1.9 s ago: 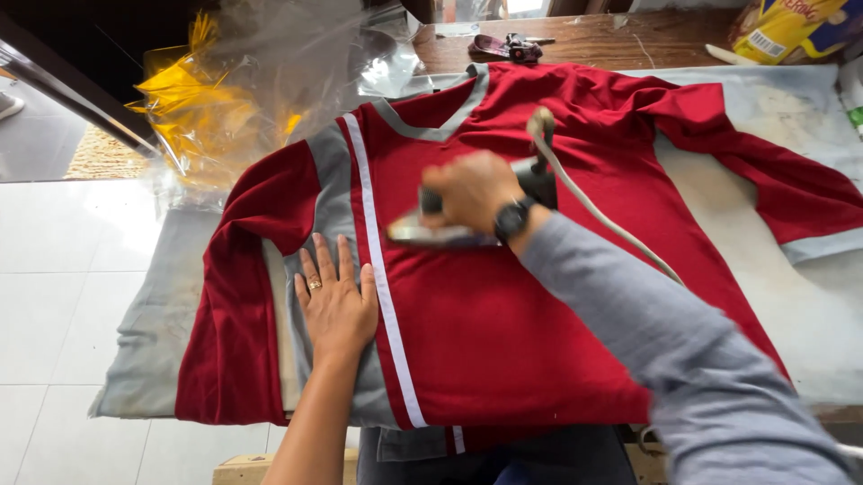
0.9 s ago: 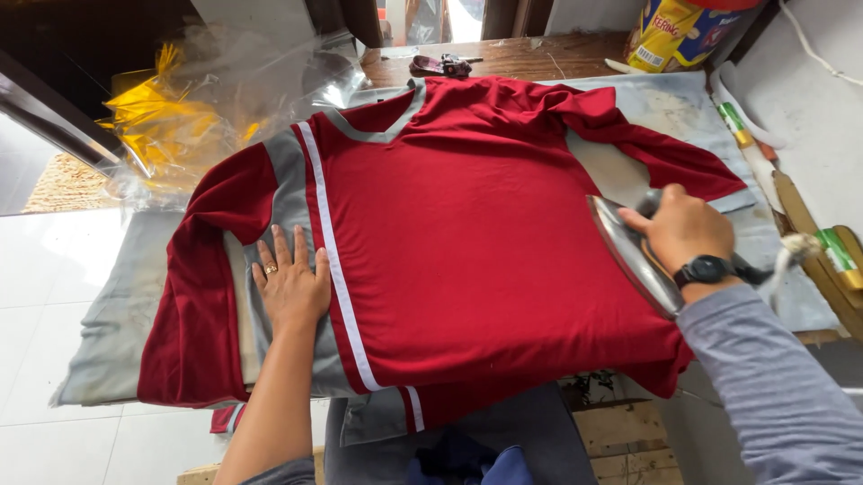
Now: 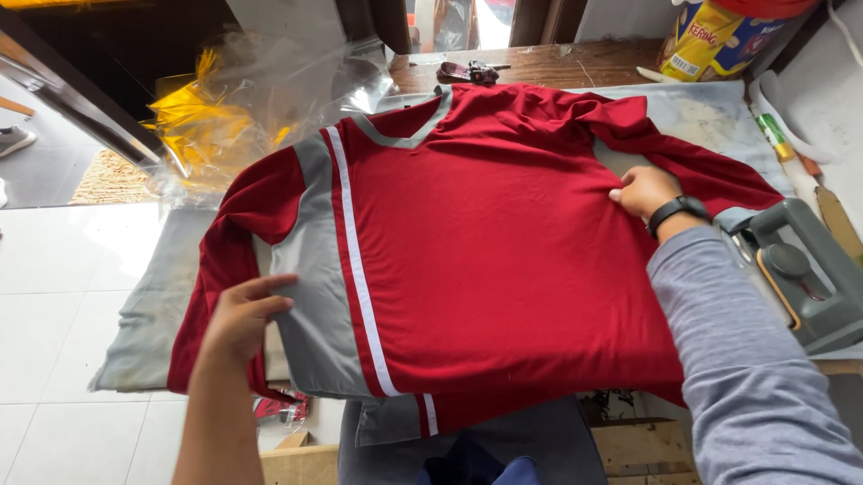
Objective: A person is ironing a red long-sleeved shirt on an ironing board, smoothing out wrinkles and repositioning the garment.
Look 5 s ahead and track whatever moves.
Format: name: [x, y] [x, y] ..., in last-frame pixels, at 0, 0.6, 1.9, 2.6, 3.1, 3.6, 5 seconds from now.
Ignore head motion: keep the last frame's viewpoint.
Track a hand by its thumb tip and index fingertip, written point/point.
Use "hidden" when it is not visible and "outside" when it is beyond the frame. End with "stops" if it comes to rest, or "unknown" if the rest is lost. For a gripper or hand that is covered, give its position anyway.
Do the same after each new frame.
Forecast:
red long-sleeved shirt: [472, 256] [454, 239] [454, 236] [451, 238] [443, 241] [442, 242] [439, 233]
grey electric iron: [796, 276] [796, 276] [519, 304] [523, 326] [622, 203] [673, 302] [456, 324]
left hand: [290, 310]/[288, 280] [261, 175]/[250, 141] [292, 290]/[280, 293] [282, 288]/[277, 294] [279, 289]/[279, 297] [279, 290]/[278, 298] [291, 312]/[285, 316]
right hand: [613, 195]/[624, 187] [618, 120]/[636, 113] [486, 302]/[516, 266] [485, 333]/[509, 294] [585, 173]/[640, 176] [625, 268]/[682, 279] [423, 348]/[445, 308]

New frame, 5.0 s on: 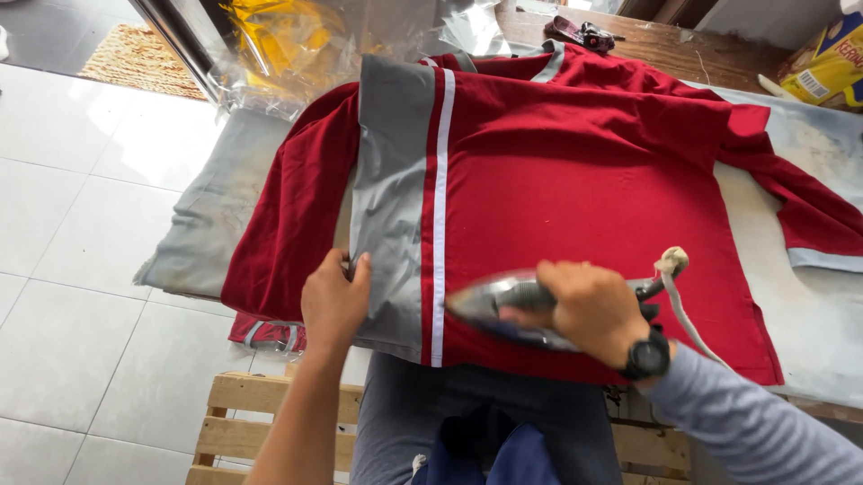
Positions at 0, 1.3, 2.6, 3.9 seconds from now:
red long-sleeved shirt: [539, 209] [563, 208] [518, 237] [527, 218]
grey electric iron: [539, 307] [444, 244] [557, 167] outside
left hand: [365, 256]/[353, 258] [345, 366]/[341, 356] [422, 180]/[407, 154] [422, 177]/[396, 148]
right hand: [506, 325]/[539, 290] [405, 252]/[444, 224] [496, 182]/[528, 153] [814, 258]/outside

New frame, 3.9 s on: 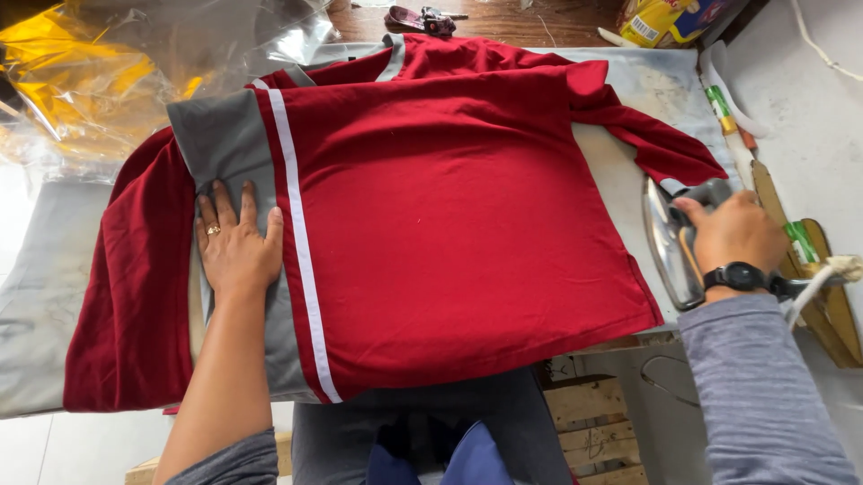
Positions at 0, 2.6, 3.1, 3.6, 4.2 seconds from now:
red long-sleeved shirt: [405, 222] hidden [441, 295] [442, 318] [435, 336]
grey electric iron: [701, 242] [742, 238] stops

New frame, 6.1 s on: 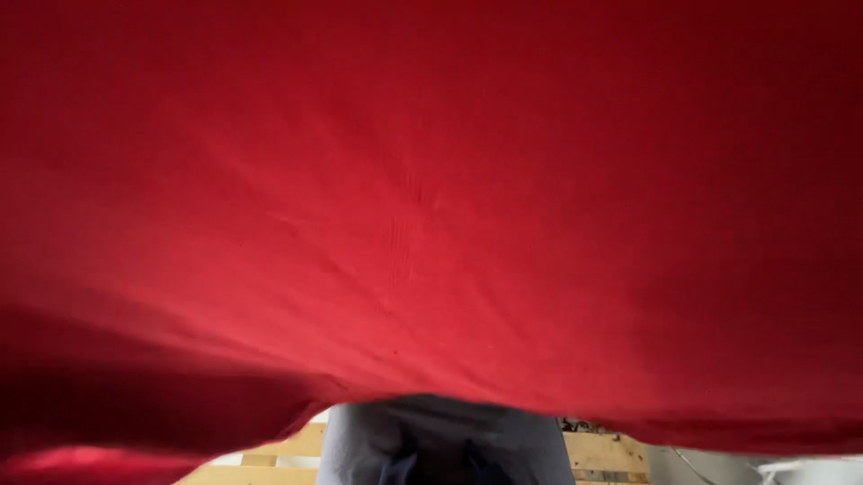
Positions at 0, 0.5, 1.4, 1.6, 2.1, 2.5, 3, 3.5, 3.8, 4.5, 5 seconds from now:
red long-sleeved shirt: [449, 223] [459, 221] [466, 269] [467, 267] [467, 244] [471, 264] [460, 281] [459, 292] [461, 290] [455, 292] [463, 287]

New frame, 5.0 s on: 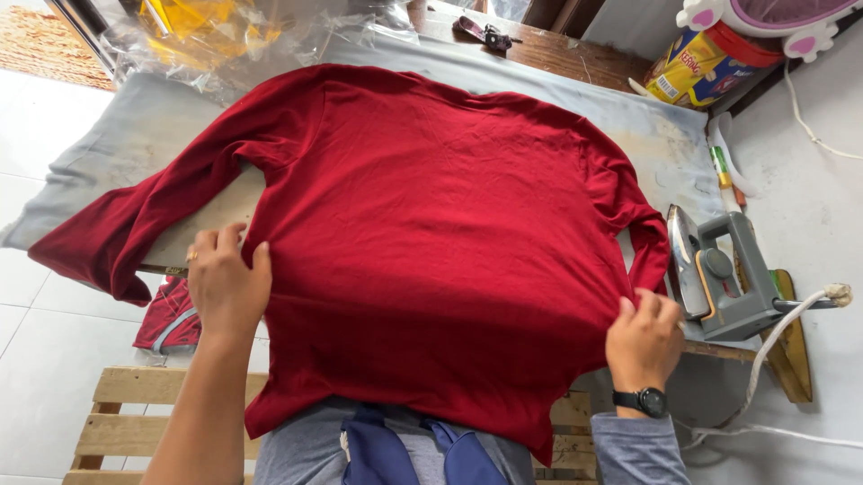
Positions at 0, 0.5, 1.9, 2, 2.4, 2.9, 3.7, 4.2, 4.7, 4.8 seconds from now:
red long-sleeved shirt: [438, 256] [436, 251] [428, 238] [432, 238] [434, 248] [433, 245] [422, 216] [422, 216] [427, 220] [428, 224]
grey electric iron: [717, 272] [712, 265] [544, 267] [551, 292] [618, 245] [481, 204] [435, 118] [410, 112] [400, 93] [401, 100]
left hand: [263, 244]/[242, 230] [280, 176]/[260, 178] [273, 175]/[261, 175] [273, 176]/[262, 176] [272, 176]/[257, 173] [272, 173]/[258, 175] [269, 172]/[259, 178] [268, 172]/[262, 181] [269, 170]/[257, 174] [269, 170]/[256, 174]
right hand: [626, 297]/[640, 297] [725, 236]/[765, 249] [531, 236]/[575, 249] [537, 270]/[586, 272] [599, 205]/[645, 236] [459, 200]/[489, 175] [404, 109]/[446, 94] [376, 95]/[416, 88] [364, 74]/[403, 72] [363, 81]/[405, 79]

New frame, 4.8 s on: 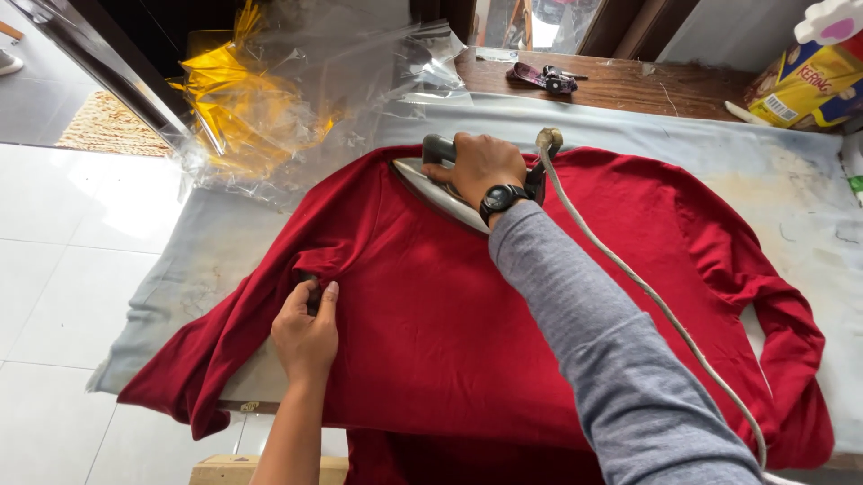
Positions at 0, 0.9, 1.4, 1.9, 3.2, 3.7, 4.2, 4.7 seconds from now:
red long-sleeved shirt: [506, 323] [503, 363] [522, 344] [500, 324] [529, 340] [523, 322] [519, 324] [516, 326]
grey electric iron: [461, 182] [436, 314] [408, 306] [467, 225] [683, 363] [641, 256] [649, 193] [678, 277]
left hand: [331, 285]/[318, 287] [314, 285]/[307, 276] [286, 295]/[284, 289] [335, 287]/[309, 288] [434, 265]/[414, 227] [460, 263]/[428, 226] unknown
right hand: [420, 172]/[464, 159] [397, 310]/[439, 282] [368, 313]/[409, 286] [432, 227]/[472, 197] [650, 355]/[706, 343] [609, 245]/[663, 232] [630, 161]/[682, 167] [670, 239]/[723, 254]

